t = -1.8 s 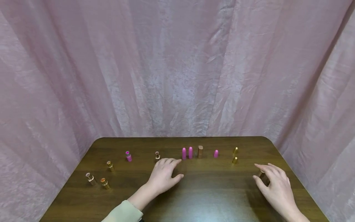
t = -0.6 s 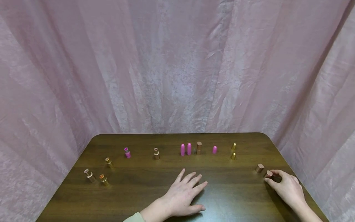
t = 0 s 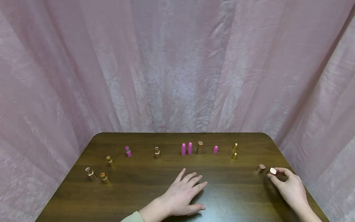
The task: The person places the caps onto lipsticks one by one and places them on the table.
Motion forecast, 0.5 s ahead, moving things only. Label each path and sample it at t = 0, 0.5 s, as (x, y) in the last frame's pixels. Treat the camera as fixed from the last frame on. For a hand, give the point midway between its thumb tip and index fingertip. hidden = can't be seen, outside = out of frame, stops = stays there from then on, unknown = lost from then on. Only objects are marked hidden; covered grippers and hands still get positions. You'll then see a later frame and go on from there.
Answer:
rose-gold square lipstick cap: (272, 172) (253, 168)
left hand: (204, 193) (193, 189)
right hand: (267, 171) (249, 169)

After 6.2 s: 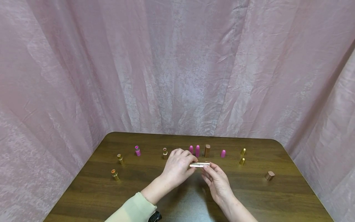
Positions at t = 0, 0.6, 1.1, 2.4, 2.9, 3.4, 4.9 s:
rose-gold square lipstick cap: (204, 165) (199, 167) (183, 160) (183, 148) stops
rose-gold lipstick base: (194, 165) (191, 168) (181, 165) (183, 155) stops
rose-gold square lipstick cap: (270, 176) (270, 176) (270, 176) (270, 176) (270, 176) (270, 176) (241, 172)
left hand: (193, 164) (190, 168) (182, 165) (181, 155) (193, 173) (212, 191) (172, 164)
right hand: (203, 163) (198, 167) (201, 174) (228, 175) (261, 171) (269, 174) (237, 171)

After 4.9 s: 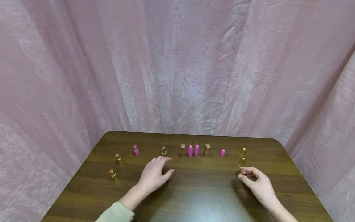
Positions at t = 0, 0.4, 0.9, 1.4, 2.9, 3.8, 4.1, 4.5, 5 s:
rose-gold square lipstick cap: (241, 172) (228, 173) (222, 174) (222, 174) (225, 166) (208, 164) (204, 164) (203, 166) (200, 168)
rose-gold lipstick base: (164, 152) (164, 152) (164, 153) (164, 153) (180, 162) (195, 164) (194, 165) (193, 166) (191, 169)
left hand: (171, 164) (160, 155) (162, 154) (163, 155) (174, 163) (191, 164) (192, 165) (192, 166) (192, 170)
right hand: (237, 171) (225, 172) (219, 174) (219, 174) (224, 166) (206, 164) (203, 164) (201, 165) (197, 166)

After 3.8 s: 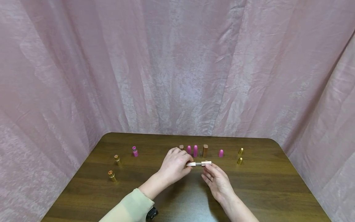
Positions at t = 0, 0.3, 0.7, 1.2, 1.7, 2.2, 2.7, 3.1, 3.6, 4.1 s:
rose-gold square lipstick cap: (206, 163) (202, 164) (201, 165) (198, 168) (181, 162) (171, 152) stops
rose-gold lipstick base: (194, 164) (192, 165) (191, 165) (190, 168) (176, 165) (170, 158) stops
left hand: (189, 164) (190, 165) (191, 166) (191, 170) (176, 166) (169, 156) (171, 154) (169, 154) (167, 167) (178, 184)
right hand: (205, 163) (201, 164) (200, 164) (196, 166) (197, 170) (213, 178) (223, 183) (228, 181) (243, 172) (242, 162)

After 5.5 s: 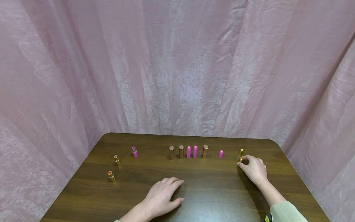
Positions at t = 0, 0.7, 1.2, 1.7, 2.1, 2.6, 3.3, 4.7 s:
gold bullet-shaped lipstick cap: (240, 161) (249, 163) (243, 165) (232, 168) (229, 169) (227, 171) (231, 166) (207, 164)
gold lipstick base: (112, 176) (112, 176) (112, 176) (112, 176) (112, 175) (111, 175) (137, 169) (190, 165)
left hand: (181, 189) (169, 181) (140, 168) (109, 166) (110, 177) (112, 176) (134, 171) (186, 165)
right hand: (237, 160) (245, 162) (239, 163) (228, 166) (225, 168) (223, 169) (227, 165) (204, 164)

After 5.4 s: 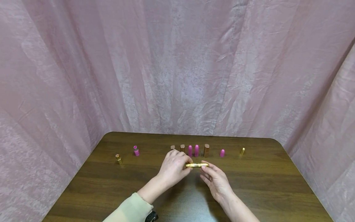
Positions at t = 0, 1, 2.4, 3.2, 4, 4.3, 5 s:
gold bullet-shaped lipstick cap: (203, 165) (202, 167) (164, 151) stops
gold lipstick base: (192, 165) (192, 167) (164, 157) stops
left hand: (189, 166) (192, 167) (163, 156) (158, 160) (188, 181) (195, 182) (199, 184)
right hand: (200, 164) (197, 165) (213, 177) (228, 175) (245, 154) (242, 151) (241, 150)

